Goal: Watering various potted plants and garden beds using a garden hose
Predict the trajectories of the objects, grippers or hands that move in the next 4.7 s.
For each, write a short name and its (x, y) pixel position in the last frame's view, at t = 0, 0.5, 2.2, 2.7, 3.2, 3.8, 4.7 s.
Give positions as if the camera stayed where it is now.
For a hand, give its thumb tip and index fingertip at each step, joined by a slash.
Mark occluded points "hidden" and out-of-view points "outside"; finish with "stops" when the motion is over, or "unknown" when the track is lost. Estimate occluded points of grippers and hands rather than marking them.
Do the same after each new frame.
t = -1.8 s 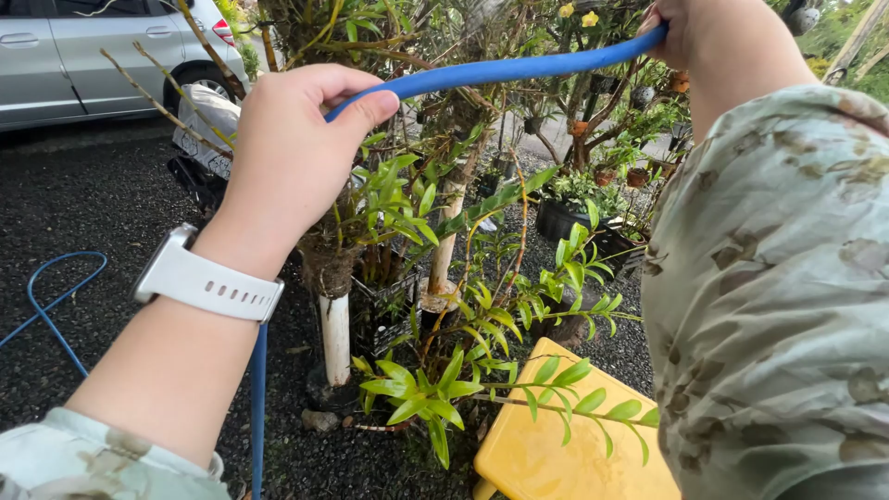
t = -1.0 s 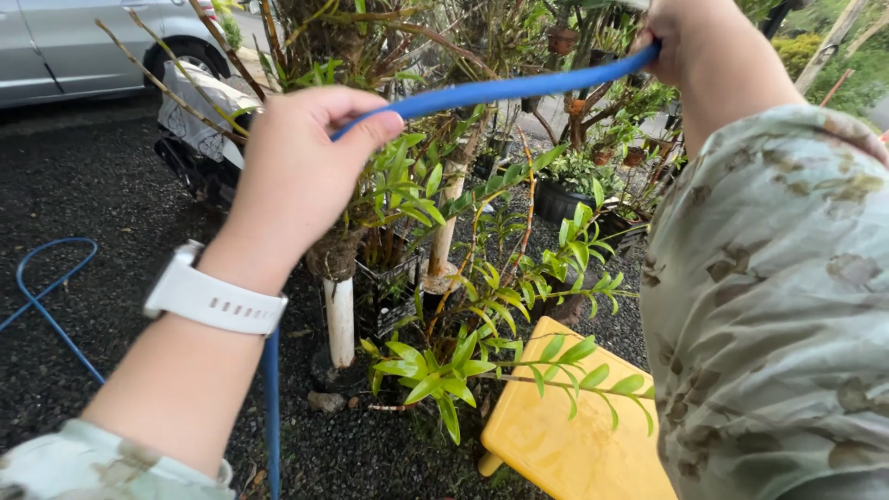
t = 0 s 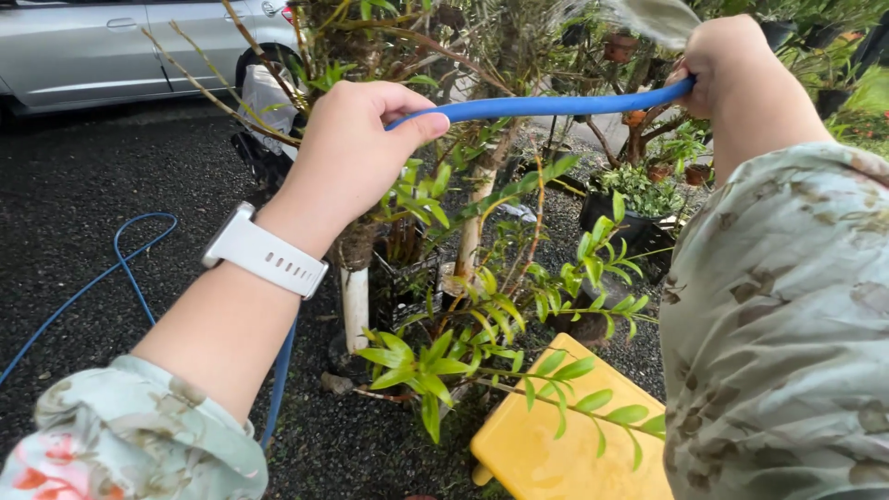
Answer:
blue garden hose: (535, 106) (609, 112) (595, 156) (654, 123) (672, 126) (684, 188) (664, 196)
left hand: (445, 121)/(444, 121) (551, 137)/(548, 136) (570, 178)/(563, 177) (607, 157)/(597, 158) (640, 167)/(631, 164) (669, 217)/(664, 220) (665, 220)/(652, 213)
right hand: (712, 55)/(706, 52) (762, 65)/(750, 67) (697, 120)/(689, 130) (817, 50)/(802, 23) (819, 40)/(802, 45) (799, 121)/(781, 126) (760, 132)/(752, 151)

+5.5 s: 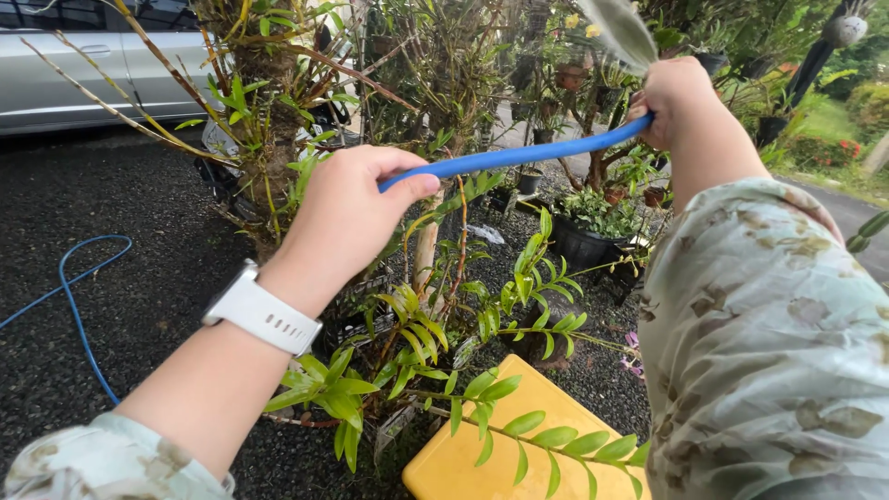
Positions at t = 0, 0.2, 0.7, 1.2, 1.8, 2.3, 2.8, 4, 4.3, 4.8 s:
blue garden hose: (514, 156) (486, 153) (424, 186) (353, 394) outside outside outside outside outside outside
left hand: (433, 182)/(438, 178) (398, 179)/(399, 172) (315, 213)/(323, 202) (260, 414)/(274, 397) outside outside outside outside outside outside
right hand: (661, 82)/(641, 84) (638, 82)/(621, 79) (564, 117)/(562, 135) (472, 300)/(469, 330) (435, 451)/(436, 447) outside outside outside outside outside

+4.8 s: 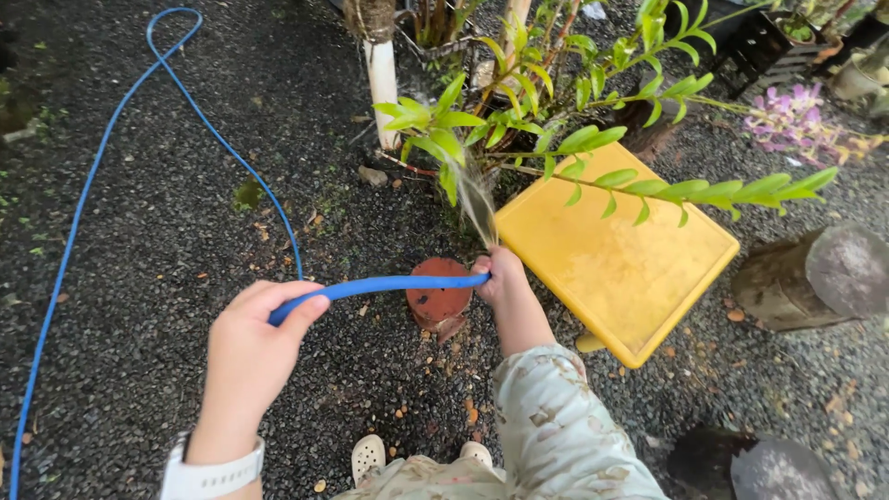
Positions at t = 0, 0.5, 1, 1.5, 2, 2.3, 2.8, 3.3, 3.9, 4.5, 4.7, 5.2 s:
blue garden hose: (389, 282) (411, 285) (411, 280) (452, 293) (530, 308) (520, 286) (605, 280) (579, 255) (564, 167) (531, 164) (520, 159) (539, 141)
left hand: (323, 302)/(323, 291) (354, 295)/(352, 286) (352, 286)/(351, 278) (395, 300)/(397, 288) (470, 305)/(473, 292) (463, 285)/(468, 274) (558, 287)/(558, 273) (532, 261)/(533, 248) (508, 167)/(507, 164) (479, 139)/(480, 142) (475, 131)/(474, 133) (504, 124)/(502, 124)
right hand: (493, 247)/(485, 243) (517, 263)/(512, 264) (520, 255)/(513, 259) (583, 282)/(584, 275) (687, 309)/(691, 306) (668, 273)/(672, 278) (780, 274)/(787, 270) (731, 206)/(726, 196) (754, 133)/(760, 134) (663, 139)/(666, 131) (633, 132)/(636, 126) (649, 80)/(644, 77)

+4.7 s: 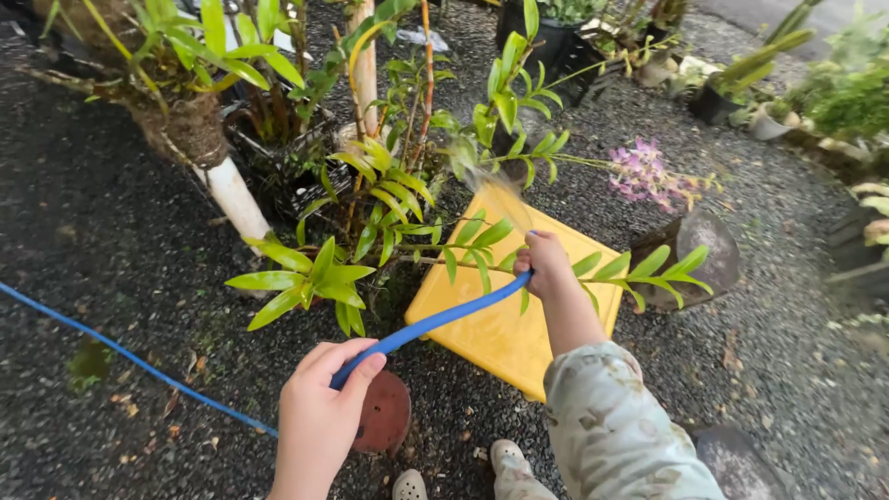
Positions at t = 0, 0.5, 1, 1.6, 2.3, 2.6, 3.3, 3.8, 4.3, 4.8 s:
blue garden hose: (433, 322) (451, 312) (486, 277) (496, 279) (490, 286) (486, 292) (470, 298) (461, 300) (455, 304) (476, 297)
left hand: (380, 357)/(378, 346) (415, 353)/(411, 343) (502, 315)/(493, 309) (529, 311)/(518, 307) (520, 312)/(507, 308) (507, 316)/(495, 312) (476, 316)/(468, 315) (462, 322)/(453, 321) (455, 329)/(447, 328) (452, 336)/(442, 326)
right hand: (531, 238)/(531, 229) (532, 195)/(526, 189) (529, 202)/(529, 202) (528, 219)/(526, 218) (526, 231)/(521, 231) (526, 240)/(522, 240) (520, 248)/(515, 248) (515, 244)/(509, 245) (514, 248)/(509, 247) (562, 207)/(556, 202)

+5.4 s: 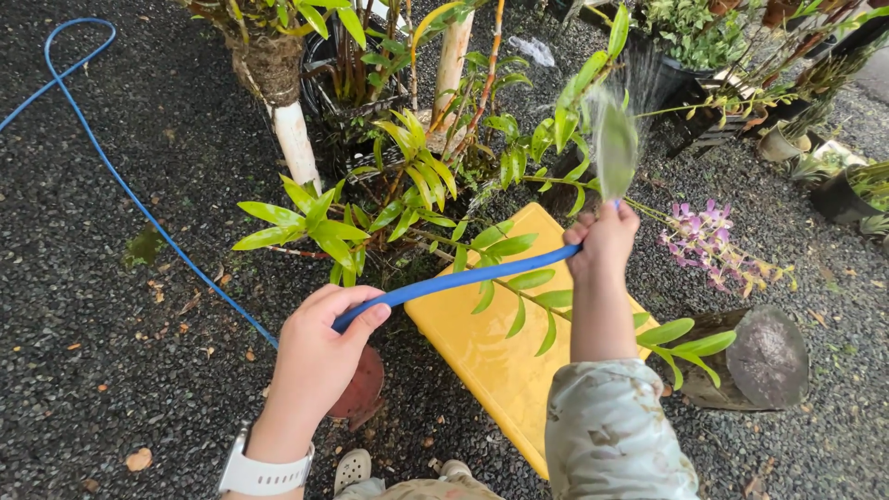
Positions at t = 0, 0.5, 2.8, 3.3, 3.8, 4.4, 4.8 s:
blue garden hose: (456, 279) (392, 288) outside outside hidden outside hidden
left hand: (384, 308)/(383, 296) (325, 317)/(328, 303) unknown
right hand: (610, 206)/(603, 200) (514, 238)/(508, 232) outside unknown

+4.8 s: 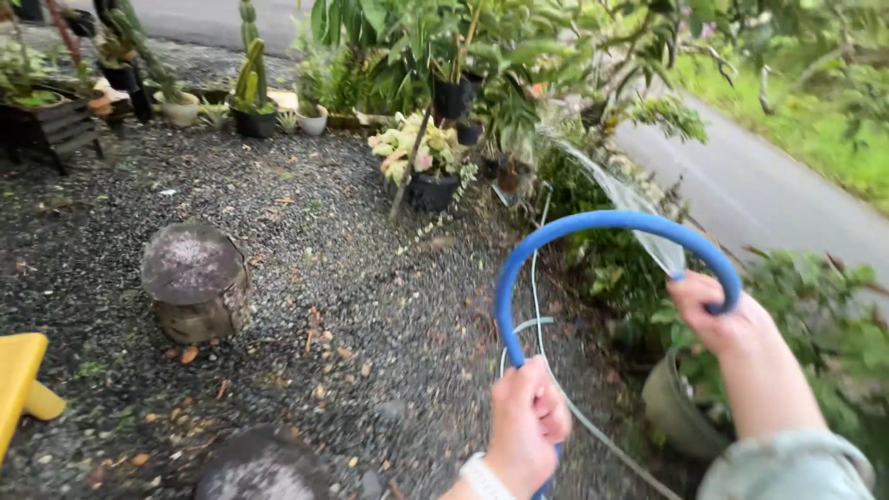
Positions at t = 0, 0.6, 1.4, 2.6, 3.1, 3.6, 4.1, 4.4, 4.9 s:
blue garden hose: (583, 221) (642, 149) (362, 257) (199, 47) outside outside outside outside outside
left hand: (544, 362)/(534, 398) (595, 213)/(582, 235) (292, 289)/(296, 311) (206, 115)/(214, 133) (133, 11)/(154, 37) outside/(172, 20) outside outside outside
right hand: (694, 280)/(714, 288) (733, 266)/(747, 272) (397, 167)/(398, 168) outside outside outside outside outside outside

